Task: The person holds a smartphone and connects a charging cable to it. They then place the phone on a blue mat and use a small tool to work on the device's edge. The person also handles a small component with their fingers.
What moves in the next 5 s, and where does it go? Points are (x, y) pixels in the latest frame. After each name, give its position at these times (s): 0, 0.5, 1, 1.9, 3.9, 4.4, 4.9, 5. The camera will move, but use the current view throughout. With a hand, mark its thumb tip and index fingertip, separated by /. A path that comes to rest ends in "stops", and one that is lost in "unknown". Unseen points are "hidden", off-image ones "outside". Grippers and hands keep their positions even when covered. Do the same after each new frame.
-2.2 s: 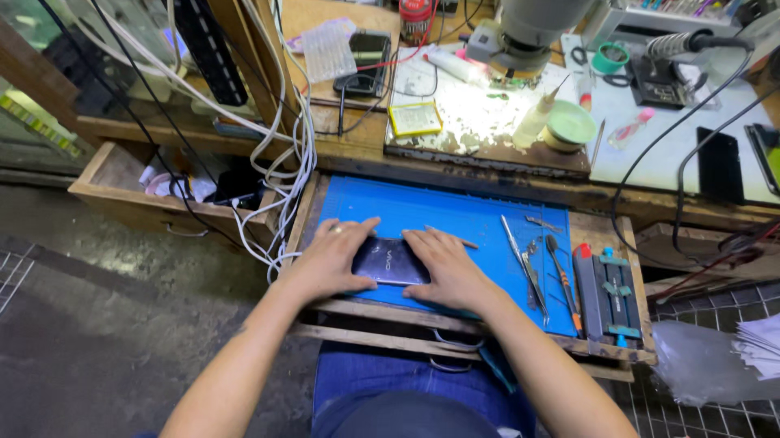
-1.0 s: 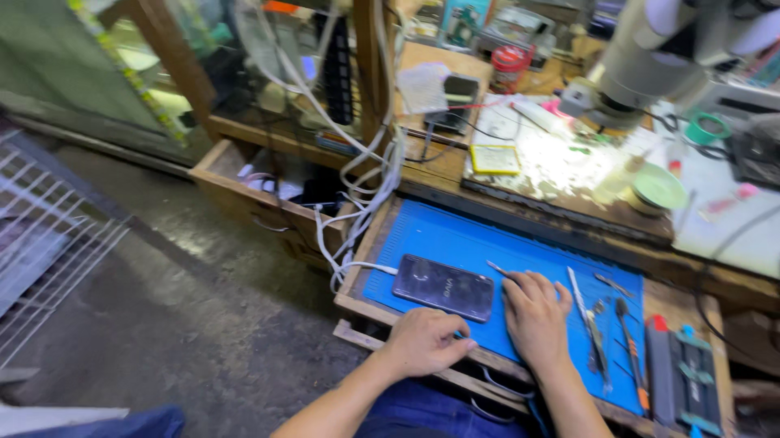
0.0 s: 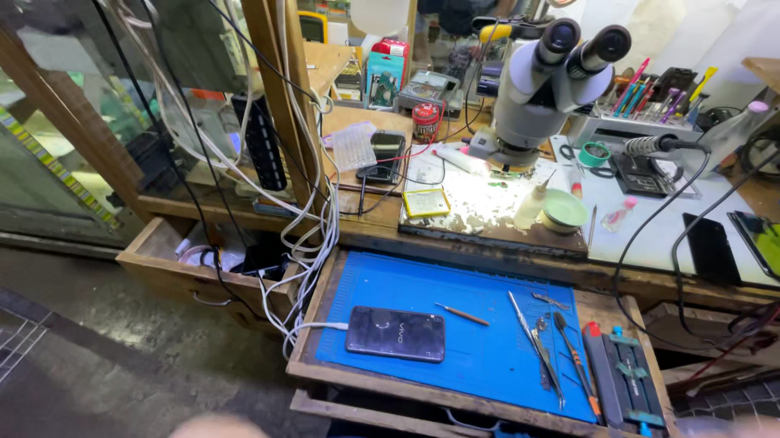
dark Vivo smartphone: (395, 333) (395, 333) (395, 333) (395, 333) (395, 333) (395, 333) (425, 335) (421, 334)
thin-framed eyeglasses: hidden hidden (446, 306) (380, 324) hidden hidden hidden hidden
left hand: (329, 364)/(319, 339) (341, 415)/(331, 396) (401, 308)/(414, 291) (362, 302)/(382, 314) (304, 355)/(344, 326) (384, 360)/(376, 325) (411, 361)/(422, 307) (409, 361)/(419, 307)
right hand: (615, 365)/(634, 348) (682, 393)/(695, 381) (505, 272)/(500, 249) (422, 296)/(400, 293) unknown

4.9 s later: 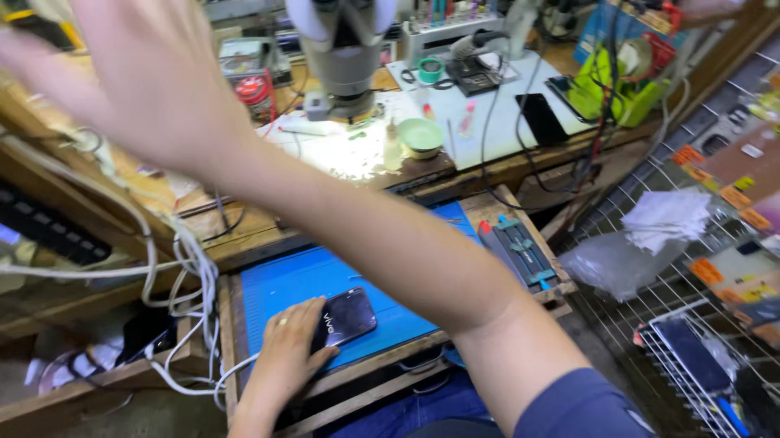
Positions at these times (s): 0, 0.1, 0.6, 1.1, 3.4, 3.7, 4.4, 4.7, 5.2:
left hand: (333, 351)/(321, 295) (331, 352)/(318, 297) (329, 349)/(315, 290) (390, 355)/(386, 347) unknown

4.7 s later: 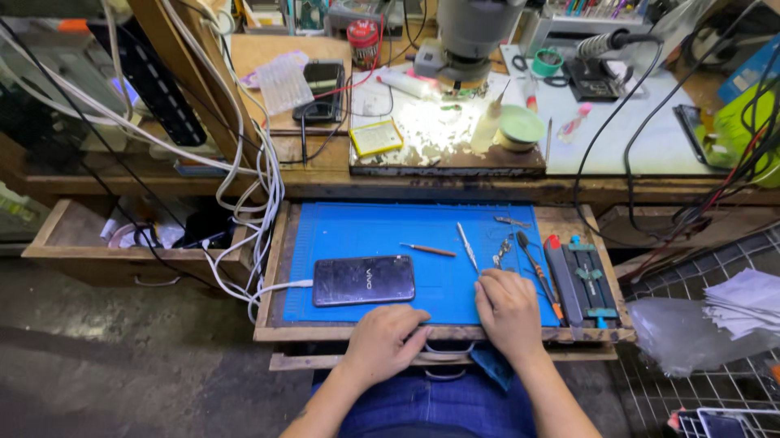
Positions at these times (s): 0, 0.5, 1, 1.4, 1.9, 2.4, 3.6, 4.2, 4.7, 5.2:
dark Vivo smartphone: (363, 281) (363, 281) (361, 285) (360, 280) (364, 280) (364, 281) (362, 262) (349, 242) (357, 248) (352, 252)
small brown-handled blade tool: (429, 249) (429, 249) (429, 249) (429, 249) (429, 249) (429, 249) (511, 240) (513, 242) (513, 238) (519, 249)
left hand: (429, 331)/(425, 321) (399, 309)/(394, 266) (386, 313)/(383, 254) (385, 307)/(379, 253) (384, 310)/(379, 251) (383, 312)/(381, 241) (362, 289)/(354, 229) (361, 263)/(334, 221) (368, 270)/(347, 221) (475, 268)/(468, 257)
right hand: (475, 287)/(480, 279) (472, 286)/(477, 267) (407, 269)/(403, 259) (408, 264)/(403, 250) (423, 266)/(416, 250) (452, 282)/(454, 266) (515, 247)/(519, 236) (513, 245)/(518, 238) (514, 246)/(517, 238) (490, 230)/(490, 220)

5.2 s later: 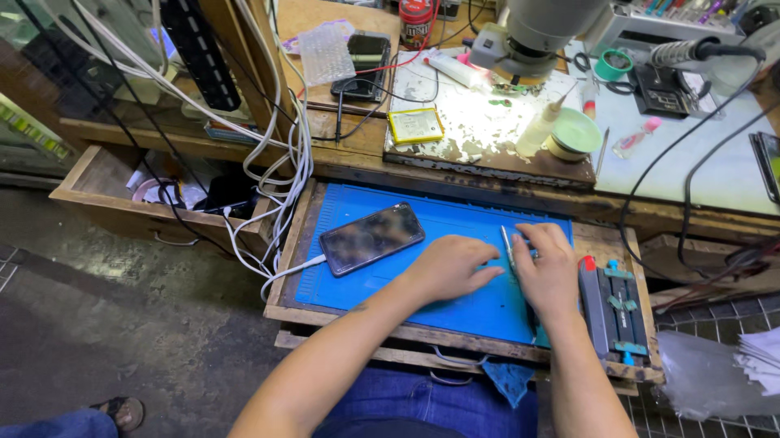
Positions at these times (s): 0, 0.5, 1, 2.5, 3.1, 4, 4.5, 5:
left hand: (498, 275)/(491, 261) (491, 260)/(485, 261) (492, 256)/(485, 255) (494, 254)/(484, 254) (484, 254)/(478, 251) (384, 248)/(387, 201) stops
right hand: (520, 237)/(522, 227) (492, 225)/(487, 225) (494, 226)/(489, 228) (494, 222)/(486, 224) (489, 226)/(485, 227) (479, 236)/(478, 232) stops

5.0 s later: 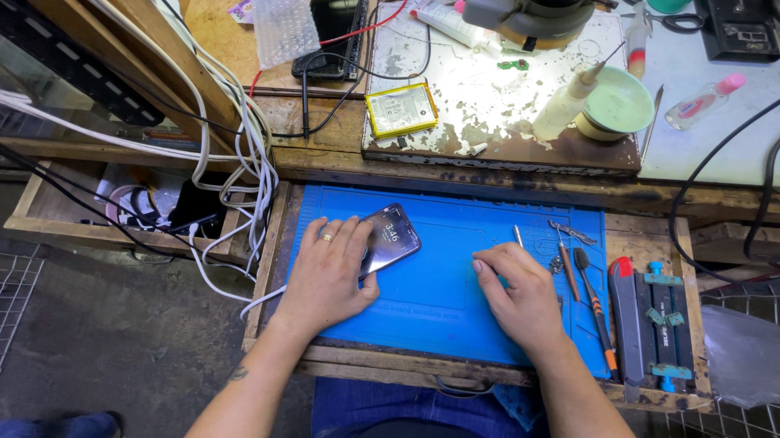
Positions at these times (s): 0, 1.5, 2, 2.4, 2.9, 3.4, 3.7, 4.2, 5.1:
left hand: (369, 273)/(365, 224) (370, 274)/(364, 222) (370, 273)/(365, 223) (370, 273)/(364, 226) (370, 274)/(366, 219) (370, 272)/(364, 225) (370, 272)/(364, 230) (370, 271)/(364, 234) (378, 304)/(365, 253)

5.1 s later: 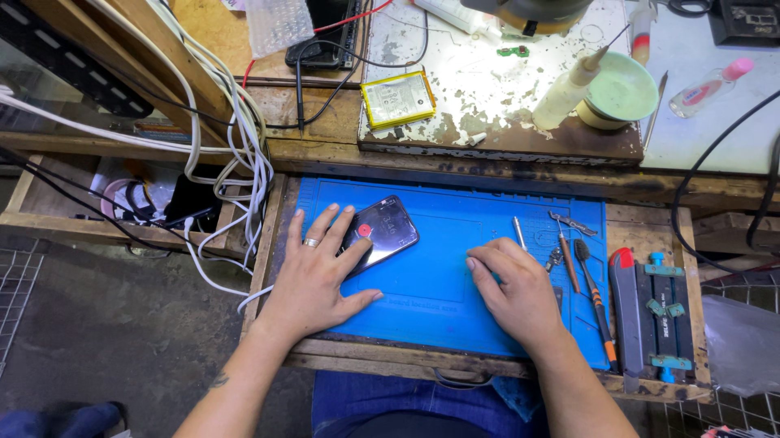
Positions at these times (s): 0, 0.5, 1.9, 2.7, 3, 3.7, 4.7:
dark Vivo smartphone: (363, 242) (364, 240) (349, 253) stops
left hand: (377, 295)/(364, 244) (380, 293)/(369, 246) (477, 294)/(446, 294) (461, 282)/(439, 287) (461, 288)/(439, 290) (460, 279)/(444, 278) (459, 275)/(442, 276)
right hand: (470, 262)/(469, 255) (471, 263)/(470, 255) (482, 256)/(482, 252) outside (495, 309)/(491, 293) (470, 301)/(471, 290) (504, 282)/(508, 266)

